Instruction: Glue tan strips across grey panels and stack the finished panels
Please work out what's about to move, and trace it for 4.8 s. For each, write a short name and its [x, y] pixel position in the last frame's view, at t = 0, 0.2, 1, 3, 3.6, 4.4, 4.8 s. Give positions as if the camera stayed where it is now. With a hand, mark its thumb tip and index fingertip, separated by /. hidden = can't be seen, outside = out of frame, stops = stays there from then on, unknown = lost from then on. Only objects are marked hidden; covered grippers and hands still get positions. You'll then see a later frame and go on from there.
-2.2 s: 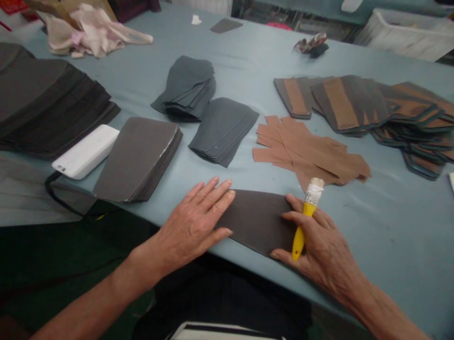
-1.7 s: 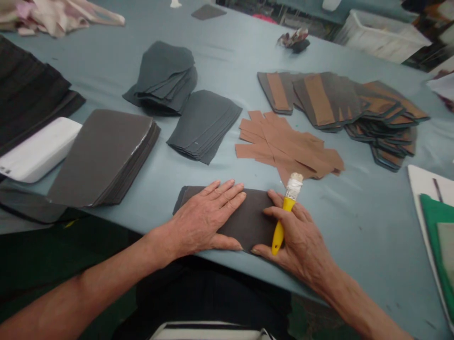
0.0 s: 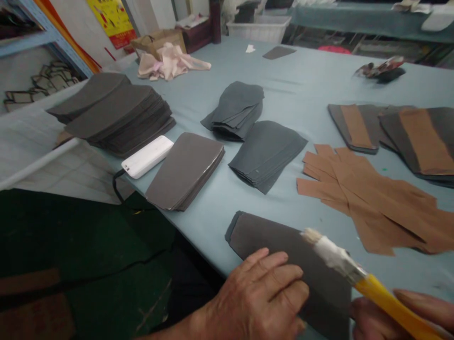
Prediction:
yellow-handled glue brush: hidden hidden [292, 230] [299, 242] [288, 243] [283, 248] [282, 253]
left hand: [300, 318]/[303, 290] [304, 317]/[304, 283] [300, 302]/[302, 266] [303, 308]/[301, 278] [302, 314]/[305, 273] [301, 310]/[308, 280] [304, 311]/[310, 279]

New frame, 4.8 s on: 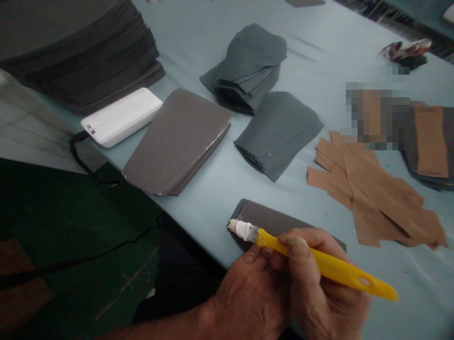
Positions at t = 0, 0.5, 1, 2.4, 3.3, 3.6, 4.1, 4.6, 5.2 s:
yellow-handled glue brush: [305, 256] [309, 256] [328, 258] [308, 283] [368, 262] [366, 259] [363, 251] [340, 258] [327, 246]
left hand: [306, 303]/[314, 272] [302, 298]/[312, 271] [304, 298]/[305, 268] [297, 286]/[307, 266] [304, 297]/[303, 265] [306, 297]/[308, 261] [306, 296]/[307, 260] [304, 295]/[306, 264] [304, 296]/[303, 268]
right hand: [289, 240]/[282, 250] [290, 241]/[281, 249] [303, 240]/[296, 245] [290, 257]/[280, 275] [369, 246]/[348, 255] [362, 241]/[347, 251] [362, 233]/[349, 243] [329, 236]/[310, 258] [312, 227]/[297, 244]

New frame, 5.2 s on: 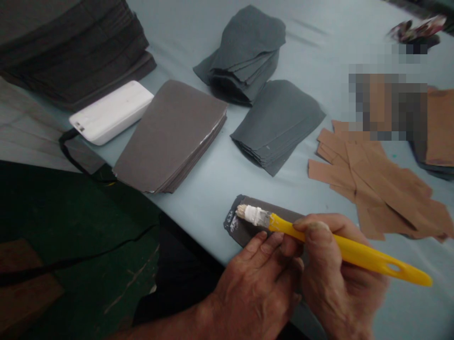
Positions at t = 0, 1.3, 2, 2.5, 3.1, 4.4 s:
yellow-handled glue brush: [326, 243] [308, 255] [316, 269] [325, 242] outside outside
left hand: [303, 292]/[302, 263] [301, 291]/[309, 263] [304, 289]/[311, 263] [302, 288]/[307, 258] [300, 281]/[307, 261] [291, 275]/[305, 260]
right hand: [310, 223]/[295, 241] [286, 240]/[282, 252] [285, 249]/[279, 266] [298, 225]/[293, 239] outside outside/[438, 320]

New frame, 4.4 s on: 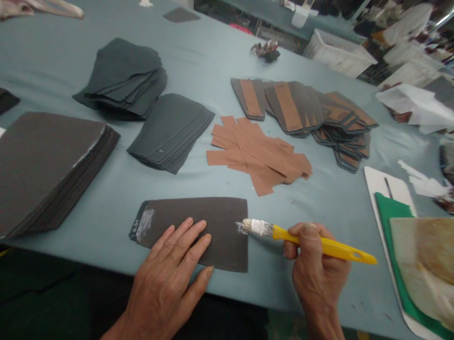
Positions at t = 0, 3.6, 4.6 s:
yellow-handled glue brush: [309, 242] [212, 250] [187, 241]
left hand: [201, 258]/[210, 239] [118, 318]/[203, 229] [144, 257]/[189, 227]
right hand: [302, 220]/[287, 238] [193, 308]/[179, 263] [159, 243]/[171, 244]

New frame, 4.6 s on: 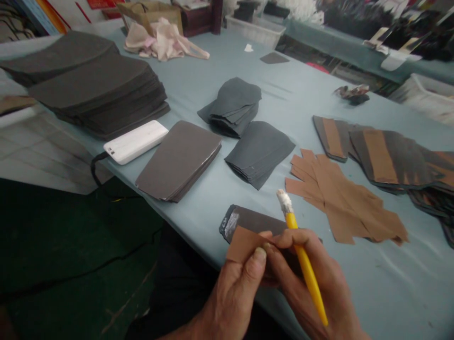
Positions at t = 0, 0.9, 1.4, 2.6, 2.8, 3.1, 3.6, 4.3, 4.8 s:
yellow-handled glue brush: [302, 255] [279, 224] [276, 222] [275, 224] [275, 224] [275, 223] [280, 223] [277, 225] [276, 224]
tan strip: [259, 247] [253, 229] [251, 226] [249, 225] [249, 225] [250, 225] stops
left hand: [264, 252]/[276, 240] [256, 285]/[264, 267] [249, 262]/[255, 246] [247, 258]/[252, 244] [247, 259]/[252, 245] [246, 260]/[252, 247] [242, 260]/[250, 250] [242, 262]/[251, 254] [242, 261]/[251, 254]
right hand: [269, 245]/[278, 250] [260, 225]/[263, 229] [258, 224]/[260, 226] [258, 226]/[259, 228] [258, 226]/[259, 227] [259, 225]/[260, 226] [260, 223]/[265, 228] [257, 224]/[263, 229] [258, 225]/[261, 228]

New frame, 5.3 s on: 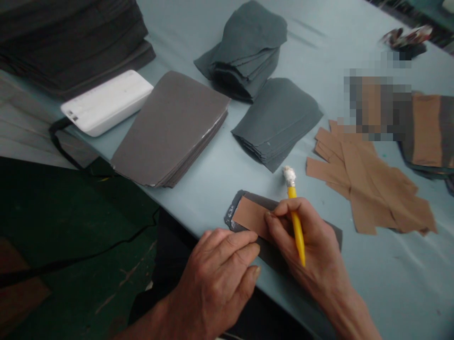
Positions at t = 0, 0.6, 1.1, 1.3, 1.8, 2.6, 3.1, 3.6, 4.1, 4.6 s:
yellow-handled glue brush: [295, 216] [295, 216] [295, 215] [294, 215] [294, 215] [358, 232] [398, 271] outside [393, 266] [379, 257]
tan strip: [260, 220] [260, 221] [260, 220] [261, 220] [260, 219] [295, 236] [300, 237] [323, 241] [298, 235] [292, 232]
left hand: [252, 260]/[264, 251] [252, 260]/[263, 251] [252, 257]/[263, 246] [252, 250]/[261, 236] [253, 241]/[259, 221] [256, 243]/[261, 220] [259, 250]/[261, 221] [257, 245]/[264, 221] stops
right hand: [272, 218]/[276, 218] [272, 217]/[275, 218] [272, 217]/[276, 220] [271, 218]/[275, 219] [271, 217]/[275, 220] [319, 232]/[328, 240] [355, 261]/[364, 270] [411, 264]/[423, 274] [362, 257]/[364, 266] [351, 250]/[350, 260]

